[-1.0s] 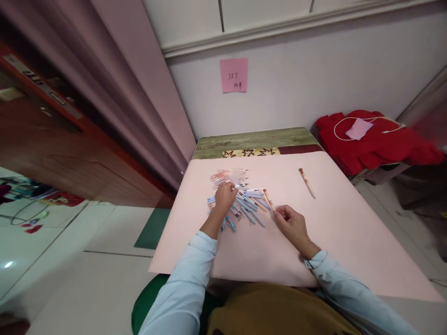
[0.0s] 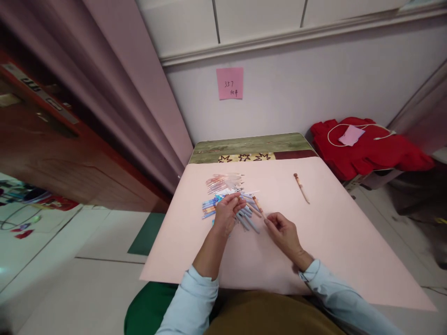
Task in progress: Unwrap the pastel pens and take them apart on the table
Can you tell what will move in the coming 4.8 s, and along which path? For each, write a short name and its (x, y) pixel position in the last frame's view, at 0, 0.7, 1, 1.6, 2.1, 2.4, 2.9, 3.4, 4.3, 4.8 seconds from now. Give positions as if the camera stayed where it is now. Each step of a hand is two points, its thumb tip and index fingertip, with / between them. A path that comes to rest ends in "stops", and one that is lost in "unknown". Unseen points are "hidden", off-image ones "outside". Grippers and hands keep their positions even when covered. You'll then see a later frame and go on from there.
peach pen with brown topper: (260, 209) (251, 222) (252, 221) (257, 218) (307, 182) (306, 182) (303, 184) (303, 185) stops
left hand: (240, 197)/(239, 195) (240, 200)/(238, 200) (242, 202)/(239, 202) (250, 202)/(245, 196) (196, 215)/(186, 210) (196, 217)/(187, 213) (197, 217)/(188, 212) (197, 218)/(189, 213) (198, 220)/(190, 215) (203, 218)/(196, 214)
right hand: (266, 221)/(267, 222) (258, 234)/(256, 233) (259, 234)/(256, 233) (262, 232)/(260, 230) (313, 193)/(313, 193) (312, 190)/(312, 190) (310, 190)/(309, 191) (311, 192)/(310, 195) (282, 198)/(282, 199) (262, 206)/(262, 207)

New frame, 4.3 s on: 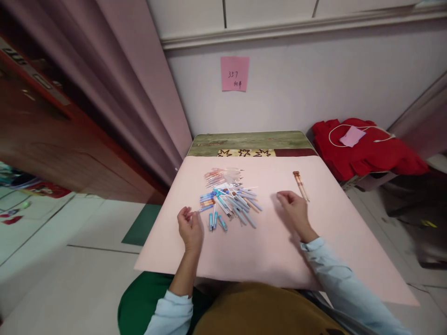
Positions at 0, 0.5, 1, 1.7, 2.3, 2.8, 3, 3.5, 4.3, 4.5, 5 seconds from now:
left hand: (195, 213)/(187, 208) (199, 212)/(193, 207) (229, 195)/(235, 194) (245, 196)/(245, 195) (246, 193)/(246, 196) (245, 195)/(246, 197) (245, 196)/(248, 196) (247, 195)/(249, 198) (218, 228)/(206, 214) (226, 230)/(212, 212) (221, 228)/(210, 213)
right hand: (280, 196)/(280, 196) (260, 202)/(259, 203) (259, 202)/(258, 203) (261, 201)/(259, 201) (262, 200)/(260, 199) (265, 201)/(262, 195) (263, 201)/(260, 195) (262, 202)/(261, 197) (257, 210)/(257, 208) stops

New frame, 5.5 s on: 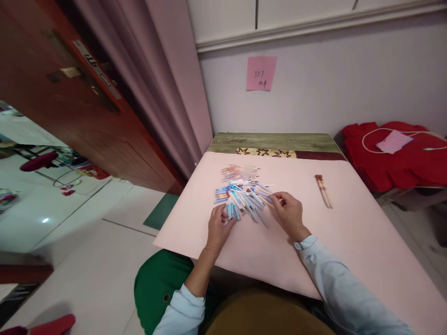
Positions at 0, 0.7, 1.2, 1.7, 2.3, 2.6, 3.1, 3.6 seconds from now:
peach pen barrel: hidden hidden (269, 203) (269, 203) (270, 202) (257, 212) (254, 207) (270, 192)
left hand: (233, 218)/(227, 205) (235, 219)/(229, 206) (220, 214)/(218, 206) (223, 213)/(219, 207) (225, 213)/(220, 207) (252, 211)/(245, 205) (253, 205)/(249, 203) (212, 203)/(211, 196)
right hand: (273, 197)/(272, 199) (270, 195)/(268, 196) (280, 194)/(279, 195) (277, 194)/(276, 196) (277, 196)/(275, 198) (264, 211)/(263, 211) (258, 211)/(256, 209) (272, 196)/(270, 194)

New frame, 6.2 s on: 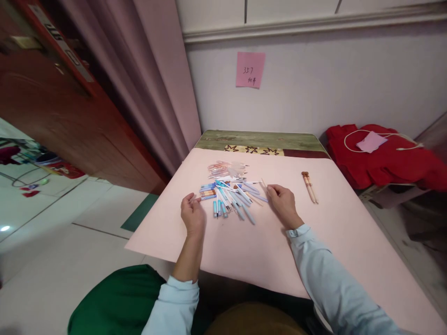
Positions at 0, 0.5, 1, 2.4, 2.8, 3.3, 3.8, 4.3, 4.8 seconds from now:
peach pen barrel: (265, 187) (266, 186) (254, 192) (251, 188) (252, 188) (252, 189) (250, 188) (254, 188) (251, 198)
right hand: (268, 187)/(265, 190) (269, 186)/(265, 187) (260, 198)/(259, 200) (258, 193)/(256, 193) (258, 194)/(254, 192) (258, 194)/(255, 193) (252, 193)/(251, 191) (256, 192)/(255, 194) (259, 204)/(258, 206)

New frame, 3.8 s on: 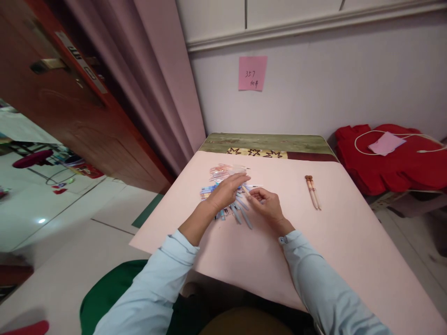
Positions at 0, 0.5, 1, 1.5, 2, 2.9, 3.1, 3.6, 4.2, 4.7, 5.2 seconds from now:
peach pen barrel: (247, 192) (250, 192) (243, 204) (241, 201) (249, 198) (251, 200) (250, 199) (247, 209) (240, 228) stops
peach pen cap: (208, 196) (208, 196) (208, 196) (208, 196) (208, 196) (211, 197) (210, 197) (204, 197) (189, 203) (189, 203) (214, 209)
left hand: (237, 187)/(251, 180) (200, 202)/(193, 191) (199, 203)/(194, 193) (199, 203)/(195, 195) (203, 200)/(206, 199) (207, 201)/(210, 201) (210, 201)/(209, 202) (205, 199)/(204, 197) (188, 202)/(190, 202) (188, 203)/(189, 202) (213, 209)/(216, 210)
right hand: (250, 198)/(249, 195) (254, 196)/(253, 198) (256, 209)/(256, 210) (250, 202)/(250, 195) (253, 198)/(256, 203) (256, 192)/(255, 197) (257, 196)/(256, 199) (261, 215)/(260, 214) (216, 215)/(216, 216) (218, 210)/(219, 210) (228, 216)/(230, 213)

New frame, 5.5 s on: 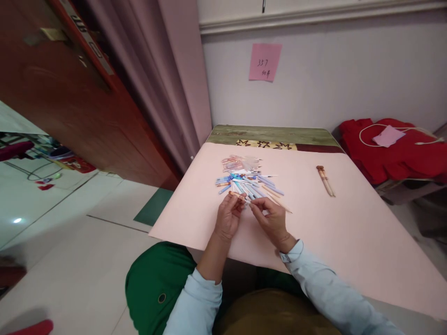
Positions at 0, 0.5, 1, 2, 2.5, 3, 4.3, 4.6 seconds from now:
peach pen cap: (238, 195) (242, 198) (244, 199) (230, 193) stops
left hand: (238, 196)/(238, 196) (243, 199)/(243, 199) (245, 201)/(244, 200) (229, 194)/(229, 193) stops
right hand: (253, 206)/(252, 204) (251, 205)/(254, 205) (251, 206)/(255, 207) (262, 201)/(258, 202) (255, 202)/(255, 203) (250, 203)/(249, 203) (260, 197)/(260, 199) (264, 196)/(263, 197)

